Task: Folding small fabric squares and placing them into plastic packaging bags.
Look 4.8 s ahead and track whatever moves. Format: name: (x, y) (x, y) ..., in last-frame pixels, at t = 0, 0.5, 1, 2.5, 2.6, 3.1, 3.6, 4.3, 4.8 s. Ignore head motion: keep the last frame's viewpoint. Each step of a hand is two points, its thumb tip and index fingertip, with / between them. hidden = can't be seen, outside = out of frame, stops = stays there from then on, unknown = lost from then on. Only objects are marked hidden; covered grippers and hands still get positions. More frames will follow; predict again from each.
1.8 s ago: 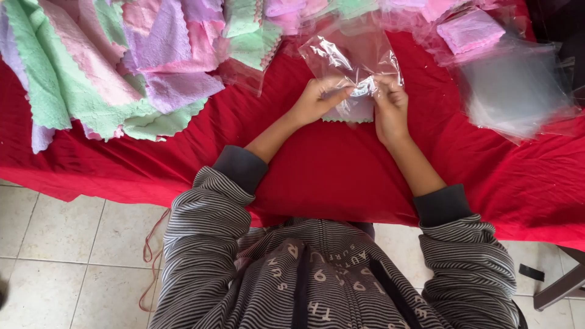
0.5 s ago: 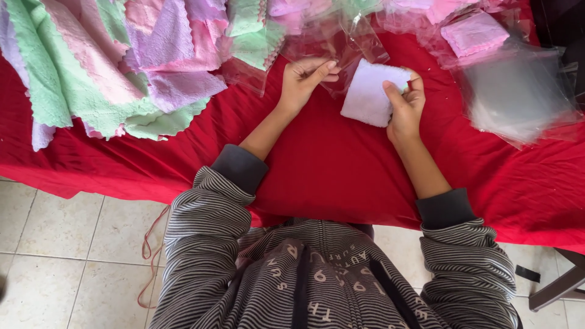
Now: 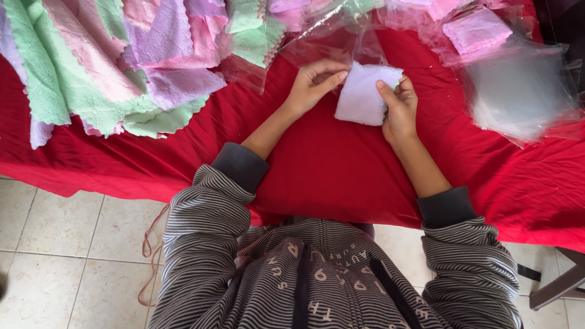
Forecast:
folded lilac and green cloth: (367, 94) (368, 95) (360, 99) (344, 49) (339, 41) (374, 58) (489, 31) (497, 16) (497, 16)
clear plastic bag: (331, 44) (342, 46) (349, 50) (345, 59) (341, 53) (370, 66) (482, 34) (495, 19) (495, 19)
left hand: (344, 76)/(350, 67) (345, 76)/(353, 60) (351, 84)/(355, 66) (357, 97)/(356, 88) (351, 80)/(348, 75) (346, 93)/(344, 73) (333, 96)/(337, 77) (208, 23)/(194, 9) (195, 10)/(191, 13)
right hand: (379, 82)/(388, 74) (384, 79)/(390, 81) (376, 82)/(373, 78) (371, 88)/(368, 77) (371, 89)/(362, 74) (377, 84)/(380, 79) (491, 48)/(506, 51) (382, 86)/(384, 69) (381, 87)/(382, 71)

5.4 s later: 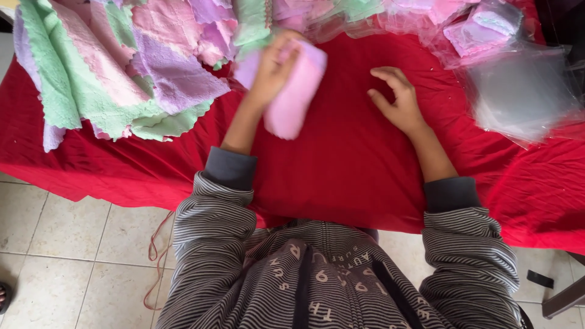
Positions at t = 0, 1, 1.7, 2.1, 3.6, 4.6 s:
pink and lilac cloth: (291, 84) (320, 113) (354, 95) (358, 108) stops
left hand: (300, 46)/(306, 43) (340, 79)/(335, 82) (294, 69)/(273, 66) (300, 75)/(300, 56) (321, 82)/(316, 61) (337, 95)/(333, 69)
right hand: (372, 89)/(371, 73) (357, 104)/(352, 103) (435, 88)/(435, 80) (417, 85)/(424, 94) (409, 90)/(421, 72) (387, 99)/(397, 78)

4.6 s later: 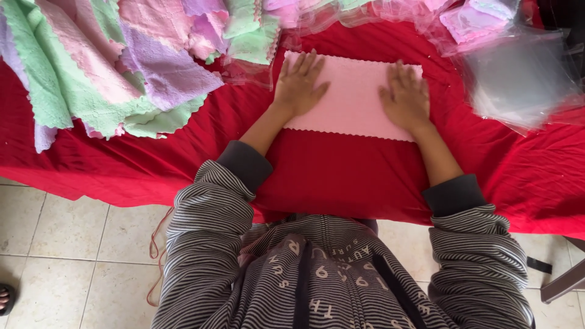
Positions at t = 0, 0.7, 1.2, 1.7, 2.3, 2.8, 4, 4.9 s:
pink and lilac cloth: (350, 95) (351, 93) (352, 96) (352, 97) (377, 44) (353, 85) (352, 97) (353, 97)
left hand: (328, 86)/(324, 59) (341, 93)/(345, 69) (307, 62)/(301, 43) (298, 62)/(291, 65) (293, 47)/(302, 30) (288, 110)/(288, 103) (331, 86)/(318, 55) (321, 72)/(313, 48)
right hand: (379, 89)/(389, 67) (356, 91)/(358, 69) (403, 73)/(419, 55) (408, 75)/(427, 85) (448, 57)/(455, 47) (420, 118)/(413, 116) (384, 85)/(404, 67) (400, 78)/(418, 60)

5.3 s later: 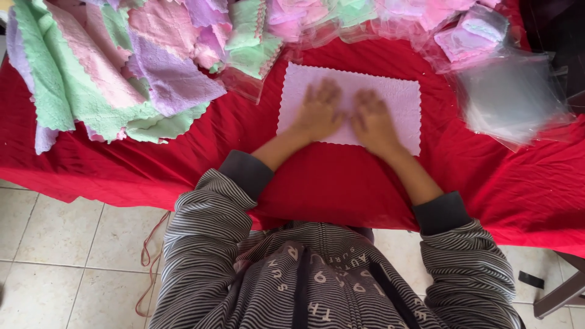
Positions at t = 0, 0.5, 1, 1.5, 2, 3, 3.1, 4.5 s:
pink and lilac cloth: (349, 108) (351, 107) (349, 108) (352, 107) (358, 107) (367, 107) stops
left hand: (343, 113)/(340, 90) (330, 105)/(315, 76) (308, 97)/(292, 75) (317, 88)/(316, 58) (325, 83)/(307, 46) (333, 115)/(338, 87) (333, 120)/(340, 87) (327, 144)/(333, 69)
right hand: (349, 113)/(352, 96) (367, 107)/(380, 88) (369, 105)/(374, 88) (373, 97)/(370, 86) (358, 105)/(352, 92) (356, 114)/(356, 93) (357, 115)/(357, 93) (338, 105)/(338, 82)

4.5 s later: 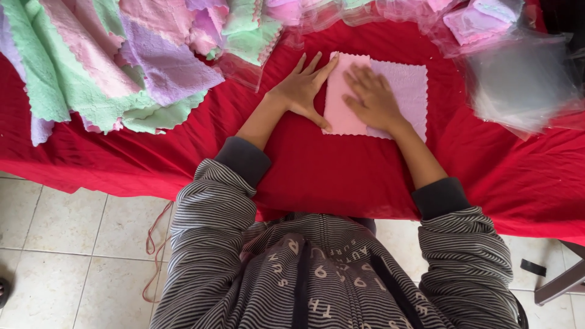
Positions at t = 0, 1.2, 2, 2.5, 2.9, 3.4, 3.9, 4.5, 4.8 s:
pink and lilac cloth: (375, 97) (359, 98) (352, 95) (352, 96) (351, 96) (352, 95) (355, 85) stops
left hand: (331, 135)/(338, 55) (358, 93)/(355, 88) (341, 96)/(347, 82) (345, 119)/(350, 79) (340, 134)/(348, 75) (340, 130)/(349, 72) (336, 134)/(349, 98) (343, 94)/(336, 89) (339, 87)/(331, 60)
right hand: (343, 94)/(343, 69) (370, 88)/(381, 54) (362, 93)/(364, 71) (356, 131)/(366, 69) (347, 110)/(351, 69) (376, 107)/(381, 64) (364, 106)/(360, 98) (368, 84)/(370, 83) (368, 79)/(373, 86)

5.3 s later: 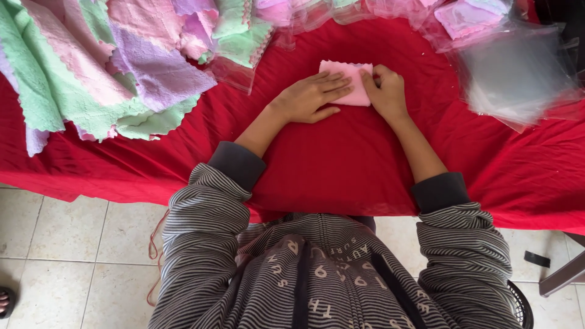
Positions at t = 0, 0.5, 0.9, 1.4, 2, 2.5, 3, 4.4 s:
pink and lilac cloth: (346, 83) (344, 84) (344, 84) (348, 83) (348, 97) (345, 96) stops
clear plastic bag: hidden hidden hidden hidden (521, 77) (514, 74) (389, 46) (374, 59)
left hand: (340, 110)/(354, 87) (337, 109)/(352, 85) (331, 101)/(342, 71) (330, 75)/(327, 58) (343, 108)/(357, 92) unknown
right hand: (362, 70)/(367, 83) (338, 109)/(338, 70) (349, 102)/(348, 67) (367, 74)/(371, 56) (441, 67)/(457, 58) (486, 73)/(482, 79) (374, 79)/(373, 71) (384, 72)/(384, 72)

